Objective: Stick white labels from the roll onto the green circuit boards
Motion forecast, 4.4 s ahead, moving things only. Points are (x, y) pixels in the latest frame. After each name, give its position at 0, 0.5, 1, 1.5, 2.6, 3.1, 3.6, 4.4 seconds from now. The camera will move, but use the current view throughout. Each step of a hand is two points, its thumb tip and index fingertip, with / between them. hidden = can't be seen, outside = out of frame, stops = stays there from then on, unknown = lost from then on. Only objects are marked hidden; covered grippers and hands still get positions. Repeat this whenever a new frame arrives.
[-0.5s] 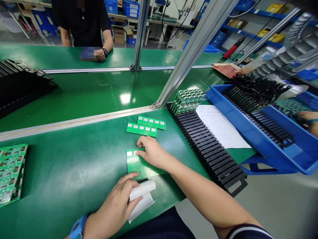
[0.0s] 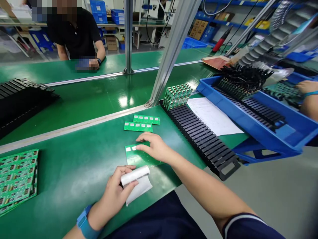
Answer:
roll of white labels: (135, 176) (130, 178) (129, 181) (128, 178) (138, 176) (138, 175) (138, 175) (129, 182)
small white label: hidden hidden hidden (139, 172) (141, 147) stops
left hand: (134, 180)/(131, 174) (134, 180)/(133, 169) (134, 179)/(137, 176) (133, 178)/(134, 175) (139, 177)/(141, 172) (139, 177)/(141, 172) (139, 177)/(141, 172) (138, 179)/(134, 177)
right hand: (136, 149)/(136, 145) (140, 176)/(137, 171) (139, 174)/(135, 176) (140, 175)/(137, 179) (141, 146)/(142, 147) (141, 146)/(142, 147) (141, 147)/(141, 140) (137, 177)/(133, 180)

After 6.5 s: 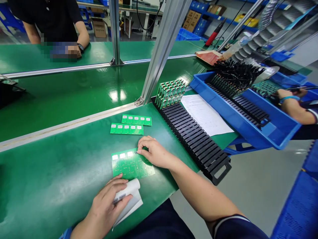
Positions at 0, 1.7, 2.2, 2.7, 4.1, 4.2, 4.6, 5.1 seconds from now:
roll of white labels: (126, 191) hidden (104, 183) (104, 190) (109, 187) (111, 190) (108, 197) (109, 197)

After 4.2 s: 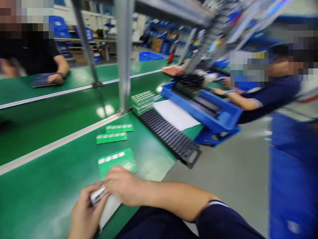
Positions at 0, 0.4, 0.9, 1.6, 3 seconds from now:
roll of white labels: (100, 195) (97, 200) (98, 199) (115, 191) (115, 187)
small white label: hidden hidden (102, 194) (128, 152) (128, 154)
left hand: (106, 196)/(100, 193) (104, 196)/(98, 194) (106, 197)/(100, 194) (113, 196)/(114, 187) (114, 192)/(114, 185)
right hand: (104, 192)/(106, 194) (102, 193)/(97, 195) (102, 193)/(101, 198) (128, 150)/(131, 152) (127, 155)/(126, 148)

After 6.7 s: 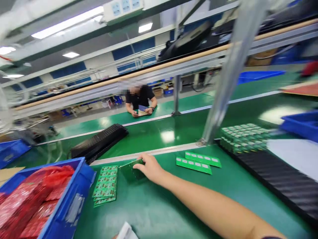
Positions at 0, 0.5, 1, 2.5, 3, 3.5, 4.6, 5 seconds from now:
roll of white labels: hidden hidden hidden hidden (206, 236) (187, 220) (194, 217) (193, 217)
green circuit board: (132, 171) (203, 192) stops
right hand: (134, 168)/(135, 164) (191, 184)/(187, 171) (214, 211)/(206, 185) (249, 232)/(242, 224) (248, 226)/(240, 217) outside (194, 211)/(187, 208) (194, 209)/(189, 212)

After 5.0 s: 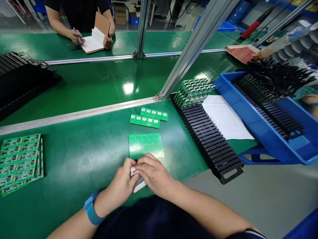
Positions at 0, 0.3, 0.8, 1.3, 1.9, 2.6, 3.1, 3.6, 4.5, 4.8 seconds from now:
roll of white labels: (135, 172) (135, 172) (134, 172) (135, 172) (134, 171) (135, 171) (134, 171) (146, 168) stops
right hand: (137, 168)/(132, 171) (136, 169)/(131, 168) (136, 169)/(132, 173) (136, 168)/(132, 172) (136, 170)/(131, 168) (136, 170)/(133, 171) (136, 170)/(132, 173) (136, 137)/(137, 139) (134, 138)/(133, 140) (133, 138)/(133, 140)

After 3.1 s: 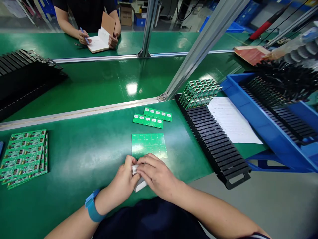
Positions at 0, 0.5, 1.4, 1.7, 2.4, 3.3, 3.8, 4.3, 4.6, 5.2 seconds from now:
roll of white labels: (137, 170) (148, 168) (147, 166) (147, 167) (143, 164) (137, 168) (136, 167) (135, 166) (133, 165) (142, 170)
small white label: hidden hidden hidden hidden hidden hidden hidden hidden (143, 160) (141, 136)
left hand: (138, 172)/(137, 166) (143, 174)/(144, 169) (142, 172)/(143, 168) (142, 173)/(143, 169) (139, 169)/(137, 163) (140, 167)/(145, 164) (139, 167)/(145, 163) (140, 166)/(143, 164) (140, 166)/(142, 164) (144, 169)/(149, 166)
right hand: (139, 169)/(134, 172) (139, 136)/(140, 138) (136, 137)/(136, 139) (136, 137)/(136, 139) (137, 140)/(136, 136) (147, 165)/(142, 164) (145, 163)/(141, 164) (147, 163)/(141, 163) (148, 164)/(142, 165) (144, 135)/(145, 137)

